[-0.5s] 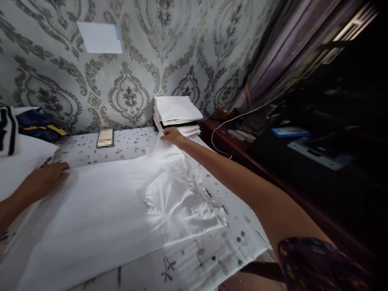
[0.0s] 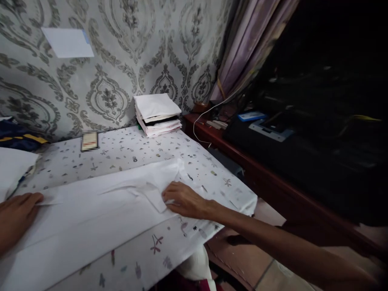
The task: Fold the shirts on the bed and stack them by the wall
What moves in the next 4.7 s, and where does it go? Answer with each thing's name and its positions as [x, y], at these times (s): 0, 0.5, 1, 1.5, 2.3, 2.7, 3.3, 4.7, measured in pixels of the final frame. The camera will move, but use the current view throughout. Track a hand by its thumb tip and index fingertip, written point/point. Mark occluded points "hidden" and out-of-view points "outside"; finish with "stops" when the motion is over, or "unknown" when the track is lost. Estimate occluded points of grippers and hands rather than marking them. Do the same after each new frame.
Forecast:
white T-shirt: [100, 212] [102, 213] [103, 216] [111, 205] [112, 209] [114, 208] [109, 208] [113, 210]
right hand: [167, 201]/[166, 205] [175, 159]/[177, 162] [178, 160]/[178, 161] [160, 169]/[158, 170] [156, 189]/[154, 190] [164, 162]/[165, 163] [178, 156]/[181, 156] [153, 201]/[148, 207]

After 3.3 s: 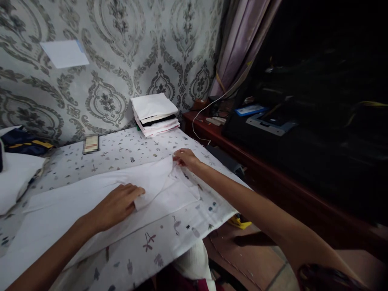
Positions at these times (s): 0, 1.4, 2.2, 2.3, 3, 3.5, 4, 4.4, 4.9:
left hand: [129, 201]/[142, 198] [25, 205]/[36, 204] [22, 226]/[31, 223] [26, 210]/[36, 207] [48, 205]/[53, 195] [148, 207]/[154, 203] [142, 207]/[146, 215] [140, 193]/[144, 196] [151, 199]/[153, 206]
right hand: [173, 155]/[175, 154] [145, 200]/[141, 205] [143, 193]/[143, 195] [144, 174]/[143, 168] [174, 160]/[169, 152] [174, 159]/[171, 158] [175, 158]/[173, 157] [171, 158]/[166, 157] [172, 154]/[169, 154]

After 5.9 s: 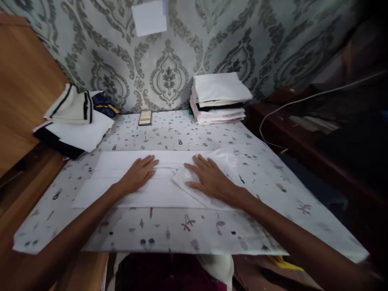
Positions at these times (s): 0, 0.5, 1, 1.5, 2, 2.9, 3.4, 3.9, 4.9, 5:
white T-shirt: [165, 179] [160, 181] [160, 180] [159, 179] [163, 181] [151, 180] [150, 176] [152, 179] [156, 179] [160, 179]
left hand: [154, 170]/[158, 162] [125, 160]/[126, 152] [101, 153]/[99, 158] [102, 154]/[101, 155] [137, 159]/[135, 149] [111, 163]/[114, 152] [112, 171]/[112, 157] [98, 153]/[103, 149] [104, 145]/[103, 141] [109, 140]/[113, 134]
right hand: [186, 182]/[186, 165] [171, 165]/[169, 157] [189, 161]/[188, 154] [191, 166]/[190, 157] [190, 168]/[189, 158] [227, 167]/[227, 158] [207, 158]/[214, 149] [182, 165]/[182, 157] [96, 186]/[95, 178] [106, 185]/[105, 179]

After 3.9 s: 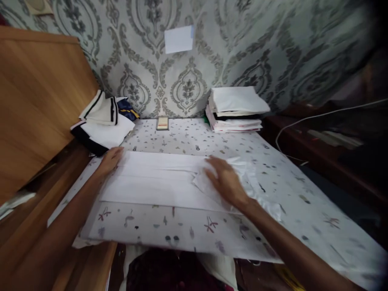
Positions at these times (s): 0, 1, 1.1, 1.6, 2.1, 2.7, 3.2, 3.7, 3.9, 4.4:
white T-shirt: [173, 180] [177, 180] [183, 181] [205, 183] [203, 182] [197, 180] [198, 182] stops
left hand: [123, 152]/[125, 149] [130, 145]/[129, 141] [137, 140]/[139, 135] [197, 151]/[187, 154] [190, 150]/[186, 152] [189, 150]/[185, 153] [189, 151]/[186, 153] [165, 148]/[165, 150] [158, 151]/[159, 151] [149, 200]/[147, 195]
right hand: [204, 169]/[203, 161] [125, 181]/[123, 174] [136, 181]/[135, 175] [192, 201]/[187, 192] [189, 195]/[184, 184] [204, 180]/[200, 174] [188, 160]/[191, 150] [190, 162]/[190, 152] [176, 159]/[172, 154] [154, 164]/[152, 157]

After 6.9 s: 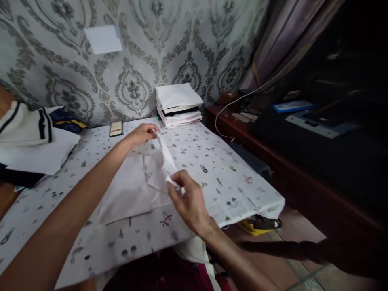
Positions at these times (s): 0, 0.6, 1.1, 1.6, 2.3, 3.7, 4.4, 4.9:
white T-shirt: [144, 182] [126, 182] [125, 184] [130, 185] [132, 185] [126, 189] [128, 188] [109, 178]
left hand: [157, 137]/[159, 134] [116, 160]/[118, 153] [113, 160]/[115, 156] [142, 185]/[138, 167] [145, 189]/[145, 170] [159, 212]/[162, 210] [133, 205]/[143, 197] [100, 172]/[104, 169]
right hand: [170, 183]/[171, 184] [110, 206]/[105, 208] [96, 221]/[97, 215] [142, 151]/[146, 156] [143, 151]/[147, 154] [139, 170]/[135, 168] [154, 160]/[143, 156] [138, 161]/[137, 155]

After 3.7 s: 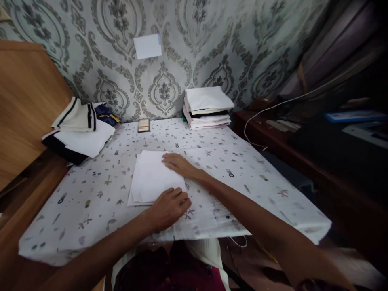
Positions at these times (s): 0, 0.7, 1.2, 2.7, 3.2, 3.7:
white T-shirt: [156, 178] [157, 178] [147, 165] [211, 96] [210, 92] [204, 91]
cream top with black stripes: [77, 116] [77, 116] [77, 116] [77, 116] [77, 116] [77, 102]
left hand: [184, 205]/[186, 204] [160, 194]/[168, 189] [145, 157]/[144, 156] [197, 92]/[197, 94] [105, 119]/[99, 113] [70, 80]/[67, 80]
right hand: [166, 164]/[161, 162] [180, 158]/[169, 153] [168, 155]/[165, 150] [211, 89]/[212, 83] [202, 102]/[200, 100] [183, 122]/[180, 121]

